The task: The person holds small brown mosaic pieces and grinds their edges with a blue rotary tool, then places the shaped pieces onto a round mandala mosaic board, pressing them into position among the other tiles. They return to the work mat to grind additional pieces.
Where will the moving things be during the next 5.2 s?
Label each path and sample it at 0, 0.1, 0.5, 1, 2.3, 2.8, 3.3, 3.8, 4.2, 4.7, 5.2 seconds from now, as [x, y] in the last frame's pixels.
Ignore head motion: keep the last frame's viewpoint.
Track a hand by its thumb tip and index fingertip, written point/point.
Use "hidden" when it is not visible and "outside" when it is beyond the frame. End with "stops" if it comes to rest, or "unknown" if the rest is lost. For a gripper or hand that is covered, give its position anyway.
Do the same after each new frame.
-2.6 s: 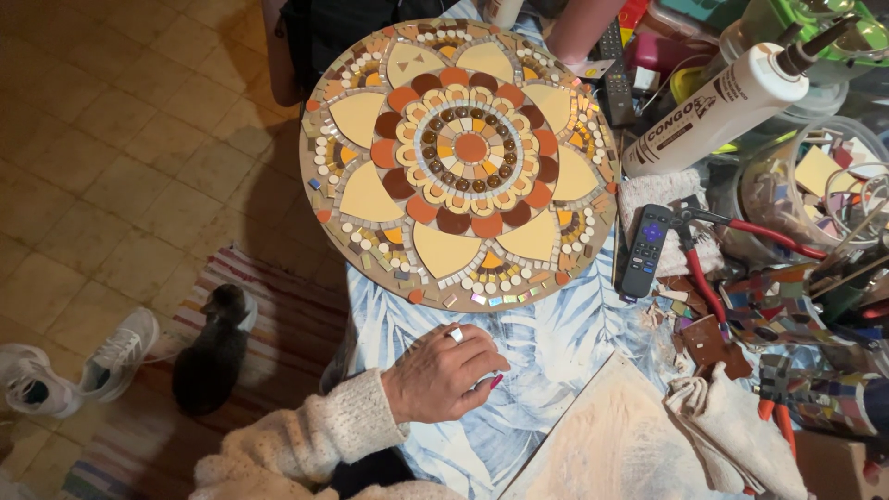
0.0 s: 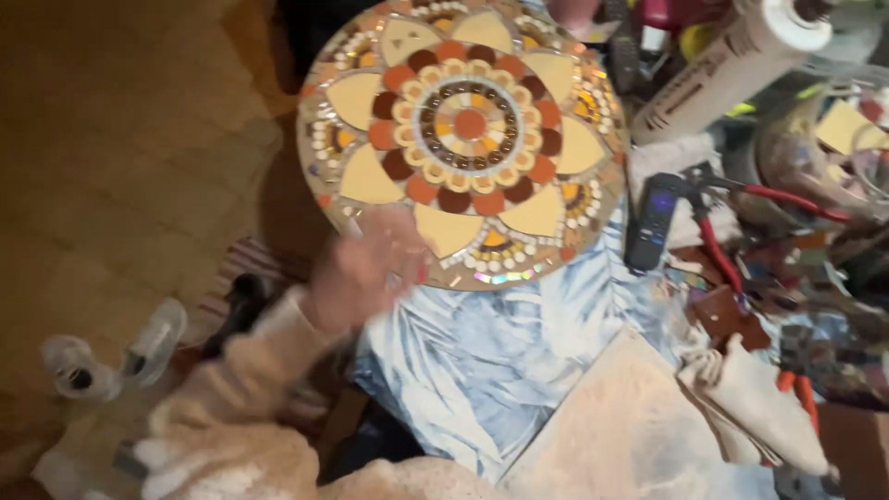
orange curved mosaic tile: [382, 135] [382, 135] [382, 135] [382, 135] [382, 135] [382, 135] [382, 135] [379, 130] [385, 126] [452, 244] [553, 437]
left hand: [416, 266]/[423, 249] [363, 178]/[362, 161] [348, 129]/[352, 112] [349, 138]/[345, 117] [354, 162]/[348, 143] [355, 162]/[352, 139] [355, 161]/[352, 137] [355, 162]/[351, 141] [354, 160]/[349, 136] [438, 309]/[423, 242] [557, 451]/[555, 439]

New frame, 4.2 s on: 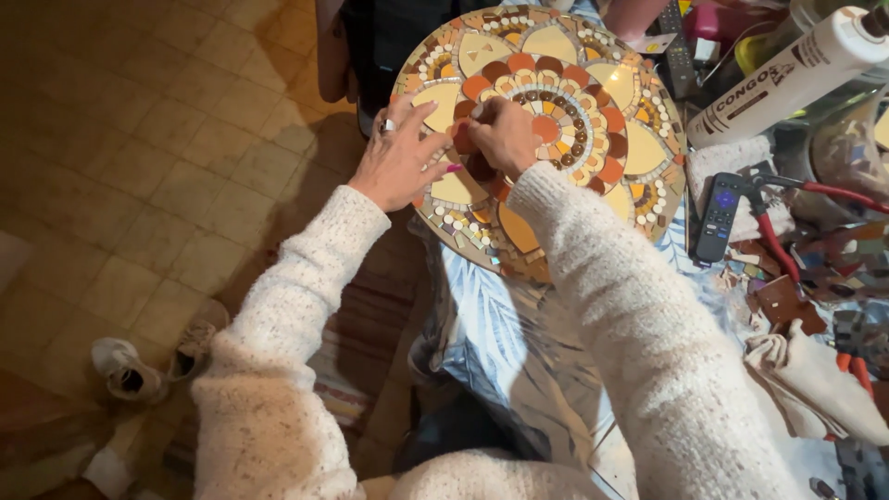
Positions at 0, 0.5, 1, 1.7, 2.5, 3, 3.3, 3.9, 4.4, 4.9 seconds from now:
orange curved mosaic tile: [464, 137] [567, 254] [671, 436] [700, 458] [699, 461] [681, 458] [680, 459] [699, 471] [725, 472] [792, 296]
left hand: [448, 171]/[442, 149] [556, 314]/[544, 252] [672, 446]/[667, 435] [693, 441]/[698, 451] [675, 445]/[688, 444] [686, 472]/[685, 460] [680, 468]/[678, 458] [673, 452]/[682, 450] [715, 458]/[712, 448] [717, 365]/[742, 336]
right hand: [470, 124]/[480, 117] [578, 235]/[574, 230] [707, 450]/[696, 416] [738, 471]/[718, 454] [745, 463]/[709, 444] [719, 476]/[698, 460] [711, 481]/[695, 459] [731, 476]/[715, 456] [745, 472]/[732, 455] [815, 300]/[814, 295]

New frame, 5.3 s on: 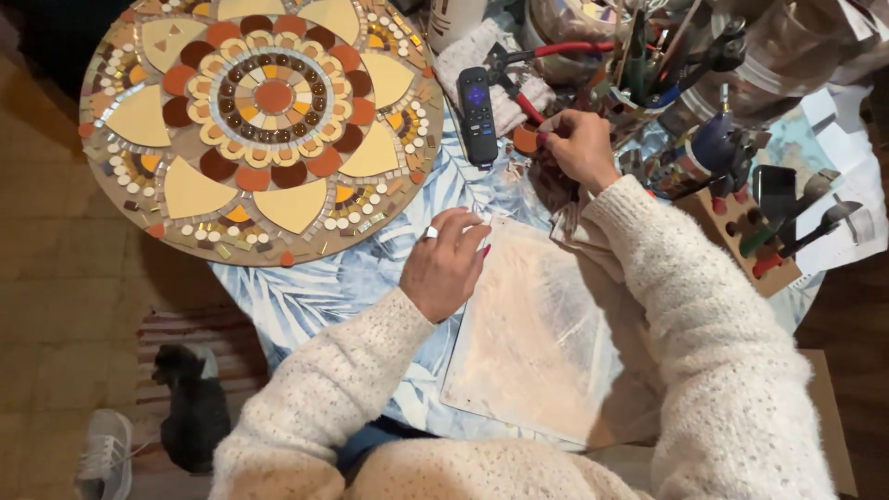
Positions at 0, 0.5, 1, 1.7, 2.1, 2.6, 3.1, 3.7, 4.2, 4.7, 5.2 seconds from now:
dark brown curved mosaic tile: [218, 165] [218, 165] [218, 165] [218, 165] [218, 165] [218, 165] [218, 165] [218, 165] [218, 165] [218, 165] [204, 150]
black remote control: [476, 115] [476, 115] [474, 96] [498, 112] stops
left hand: [479, 257]/[483, 229] [482, 257]/[481, 236] [482, 269]/[483, 255] [481, 264]/[479, 250] [478, 263]/[474, 250] [481, 264]/[478, 250] [474, 264]/[478, 250] [469, 264]/[470, 250] [467, 261]/[471, 244] [450, 253]/[452, 236] [445, 249]/[447, 230]
right hand: [548, 133]/[545, 130] [529, 121]/[536, 112] [452, 118]/[480, 68] [476, 132]/[501, 78] [435, 132]/[449, 128] [401, 187]/[365, 171] [315, 171]/[297, 147] [304, 173]/[285, 151] [259, 161]/[239, 132] [236, 164]/[197, 127] [217, 162]/[195, 120]

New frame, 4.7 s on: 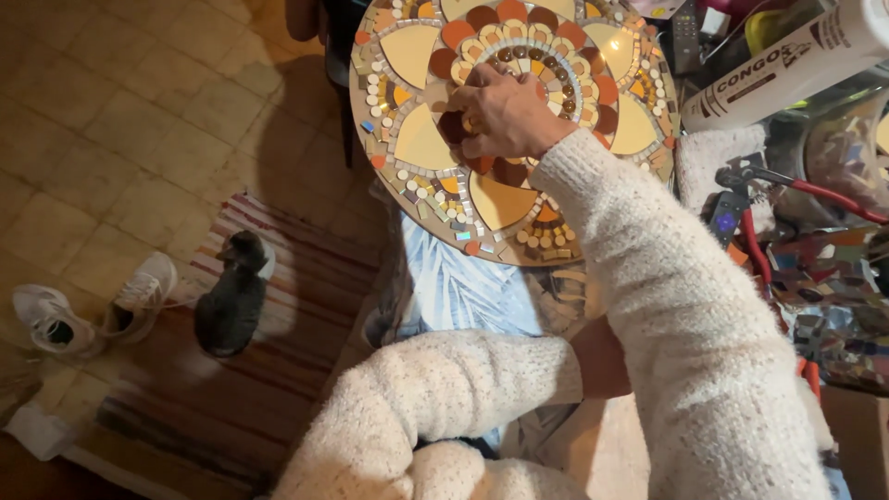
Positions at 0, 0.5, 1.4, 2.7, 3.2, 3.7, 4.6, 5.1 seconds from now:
dark brown curved mosaic tile: [453, 128] [452, 130] [684, 457] [617, 472] outside outside outside outside
dusty sandpaper sheet: [611, 437] [611, 437] [611, 437] [611, 437] [611, 437] [611, 437] [665, 418] [650, 442]
left hand: [613, 338]/[623, 323] [609, 330]/[619, 314] outside/[675, 426] [602, 479]/[610, 460] outside outside outside outside
right hand: [467, 152]/[453, 103] [459, 147]/[465, 102] [719, 483]/[708, 450] outside/[662, 478] outside outside outside outside

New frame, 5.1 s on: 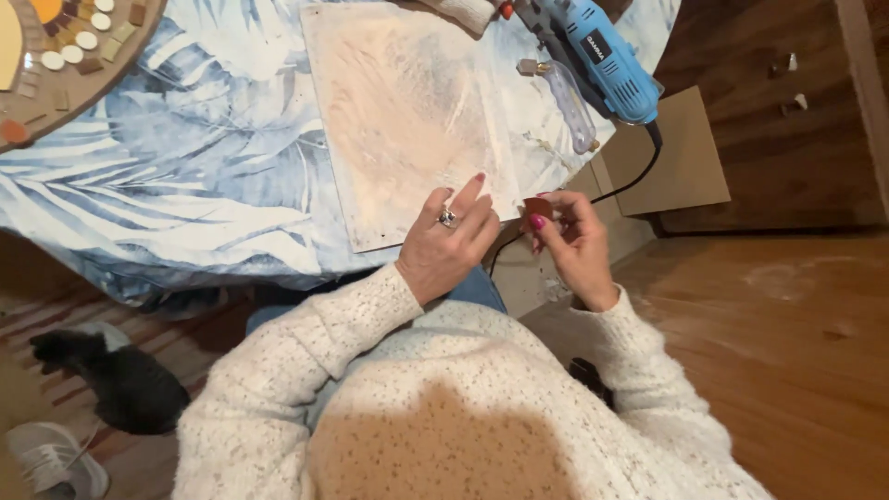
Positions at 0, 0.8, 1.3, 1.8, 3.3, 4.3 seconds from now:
dark brown curved mosaic tile: [538, 211] [519, 211] [516, 213] [513, 211] [516, 201] [517, 196]
right hand: [539, 219]/[543, 201] [516, 220]/[529, 203] [517, 223]/[522, 212] [516, 223]/[521, 210] [521, 205]/[528, 199] [518, 207]/[532, 186]

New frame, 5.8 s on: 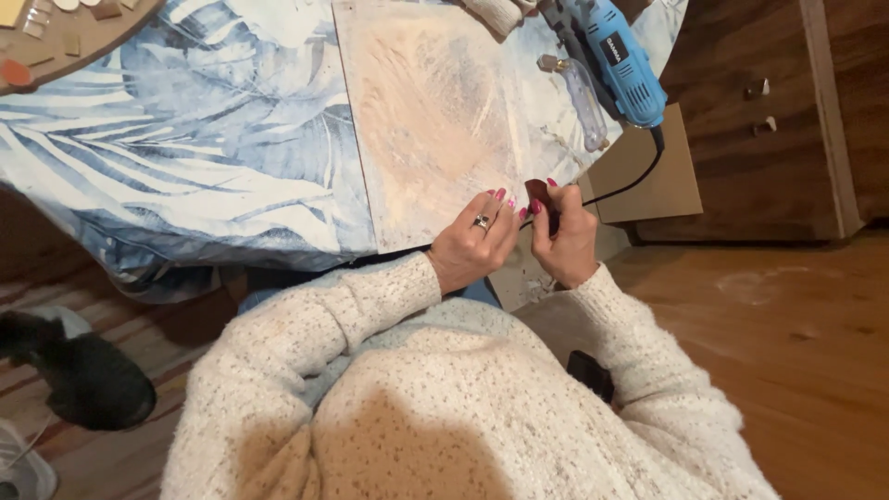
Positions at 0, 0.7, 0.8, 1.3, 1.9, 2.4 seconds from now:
dark brown curved mosaic tile: [539, 196] [537, 217] [539, 204] [537, 210] [539, 200] [536, 217]
right hand: [537, 203]/[549, 193] [533, 227]/[545, 222] [536, 213]/[550, 205] [534, 222]/[545, 213] [538, 205]/[550, 198] [536, 233]/[543, 230]

